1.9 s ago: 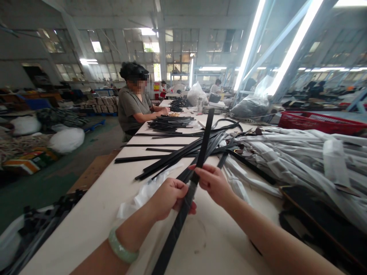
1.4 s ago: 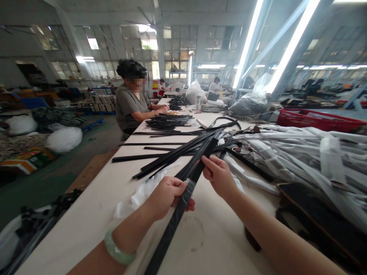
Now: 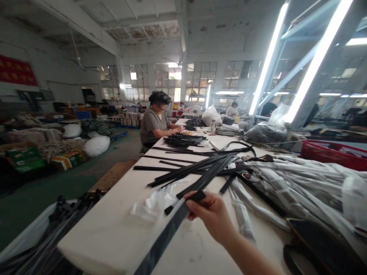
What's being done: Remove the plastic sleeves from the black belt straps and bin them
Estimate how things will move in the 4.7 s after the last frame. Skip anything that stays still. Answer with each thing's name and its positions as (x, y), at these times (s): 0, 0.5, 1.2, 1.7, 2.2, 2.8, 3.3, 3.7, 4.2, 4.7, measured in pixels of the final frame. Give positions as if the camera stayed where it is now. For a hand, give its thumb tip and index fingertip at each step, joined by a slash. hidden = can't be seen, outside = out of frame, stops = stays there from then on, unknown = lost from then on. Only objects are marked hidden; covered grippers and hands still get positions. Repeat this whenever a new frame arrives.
black belt strap: hidden hidden hidden hidden hidden hidden hidden (207, 176) (209, 177) (222, 177)
clear plastic sleeve: hidden hidden (182, 210) (169, 190) (190, 192) (189, 191) (184, 182) (167, 196) (161, 199) (166, 204)
right hand: (188, 204)/(184, 201) (169, 238)/(162, 226) (196, 197)/(193, 192) (194, 200)/(189, 201) (200, 188)/(197, 181) (193, 193)/(188, 187) (195, 184)/(201, 157) (192, 203)/(186, 190) (193, 199)/(193, 202) (202, 184)/(201, 189)

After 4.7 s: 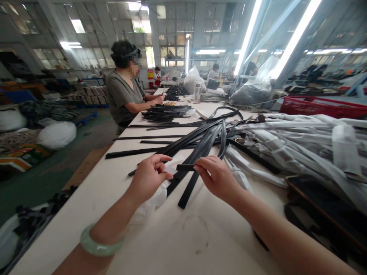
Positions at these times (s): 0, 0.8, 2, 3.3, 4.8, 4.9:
black belt strap: (221, 151) (227, 141) (225, 144) (207, 150) (235, 146) (236, 145)
clear plastic sleeve: (154, 199) (153, 203) (153, 206) (169, 215) (146, 201) (145, 204)
left hand: (173, 174)/(172, 161) (175, 180)/(174, 171) (175, 182)/(173, 173) (195, 192)/(188, 179) (166, 182)/(179, 178) (168, 189)/(178, 181)
right hand: (198, 165)/(197, 171) (198, 163)/(197, 167) (195, 166)/(194, 170) (201, 156)/(198, 162) (217, 148)/(220, 148) (221, 144)/(224, 145)

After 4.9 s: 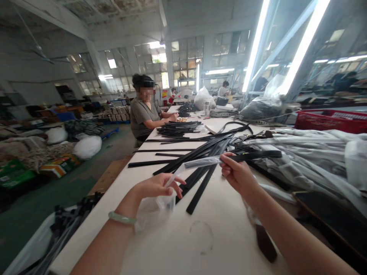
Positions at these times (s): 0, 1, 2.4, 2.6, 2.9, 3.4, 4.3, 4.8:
black belt strap: (238, 158) (224, 174) (207, 186) (204, 186) (201, 193) (196, 200) (182, 228) outside
clear plastic sleeve: (161, 202) (194, 255) (189, 221) (187, 220) (189, 224) (186, 227) (171, 253) outside
right hand: (221, 157)/(225, 157) (218, 184)/(217, 178) (215, 159)/(207, 167) (211, 161)/(206, 168) (214, 160)/(210, 165) (207, 168)/(207, 174) (204, 174)/(206, 174) unknown

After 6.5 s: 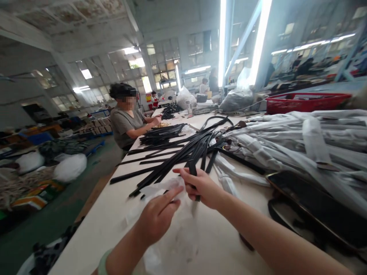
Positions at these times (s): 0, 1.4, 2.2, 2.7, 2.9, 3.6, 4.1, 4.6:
black belt strap: (194, 170) (201, 163) (187, 167) (188, 166) (188, 168) (196, 158) (198, 159) (200, 158)
clear plastic sleeve: (172, 189) (169, 189) (170, 218) (176, 226) (174, 233) (164, 232) (163, 232) (162, 236)
left hand: (175, 205)/(183, 204) (157, 196)/(165, 200) (174, 200)/(173, 198) (172, 198)/(171, 192) (169, 193)/(164, 183) (165, 198)/(162, 190) (167, 199)/(165, 190) (172, 203)/(172, 194)
right hand: (179, 172)/(178, 179) (187, 165)/(189, 164) (166, 191)/(175, 190) (168, 194)/(178, 196) (166, 200)/(176, 201) (176, 200)/(182, 200) (176, 199)/(182, 200) (179, 208)/(185, 206)

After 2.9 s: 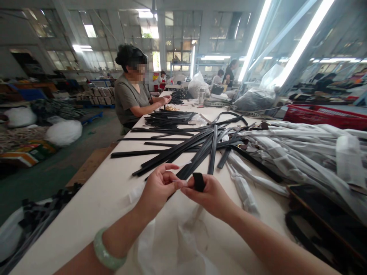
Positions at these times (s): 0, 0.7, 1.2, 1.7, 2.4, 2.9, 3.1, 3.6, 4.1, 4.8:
black belt strap: (212, 159) (221, 149) (223, 151) (222, 151) (216, 157) (205, 169) (203, 170) (196, 177) (192, 185) (195, 206)
clear plastic sleeve: (189, 225) (176, 222) (175, 221) (172, 225) (165, 229) (158, 248) (152, 245) (167, 256) (166, 249) (176, 255)
left hand: (185, 182)/(178, 169) (178, 185)/(178, 177) (180, 187)/(180, 177) (185, 191)/(187, 183) (184, 192)/(181, 180) (185, 187)/(179, 178) (186, 186)/(179, 178) (189, 181)/(185, 181) (192, 190)/(193, 204) (196, 202)/(197, 220)
right hand: (182, 188)/(192, 191) (190, 190)/(197, 191) (190, 189)/(196, 190) (190, 198)/(195, 197) (193, 190)/(198, 192) (195, 181)/(197, 181) (192, 181)/(194, 185) (200, 161)/(197, 167) (190, 176)/(188, 183) (209, 156)/(201, 164)

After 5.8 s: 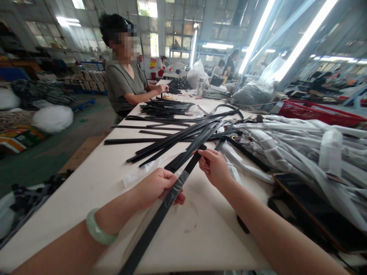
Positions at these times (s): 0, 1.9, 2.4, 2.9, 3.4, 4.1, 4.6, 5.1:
clear plastic sleeve: (140, 175) (140, 175) (154, 159) (172, 192) (155, 230) (186, 163) (174, 170) (169, 171)
left hand: (183, 177)/(181, 191) (77, 163)/(82, 153) (149, 173)/(145, 174) (151, 249)/(141, 252) unknown
right hand: (198, 151)/(196, 154) (175, 177)/(168, 166) (177, 172)/(173, 168) (189, 157)/(188, 160) (225, 188)/(210, 187) (186, 155)/(181, 163) (170, 179)/(179, 179) (172, 172)/(175, 183)

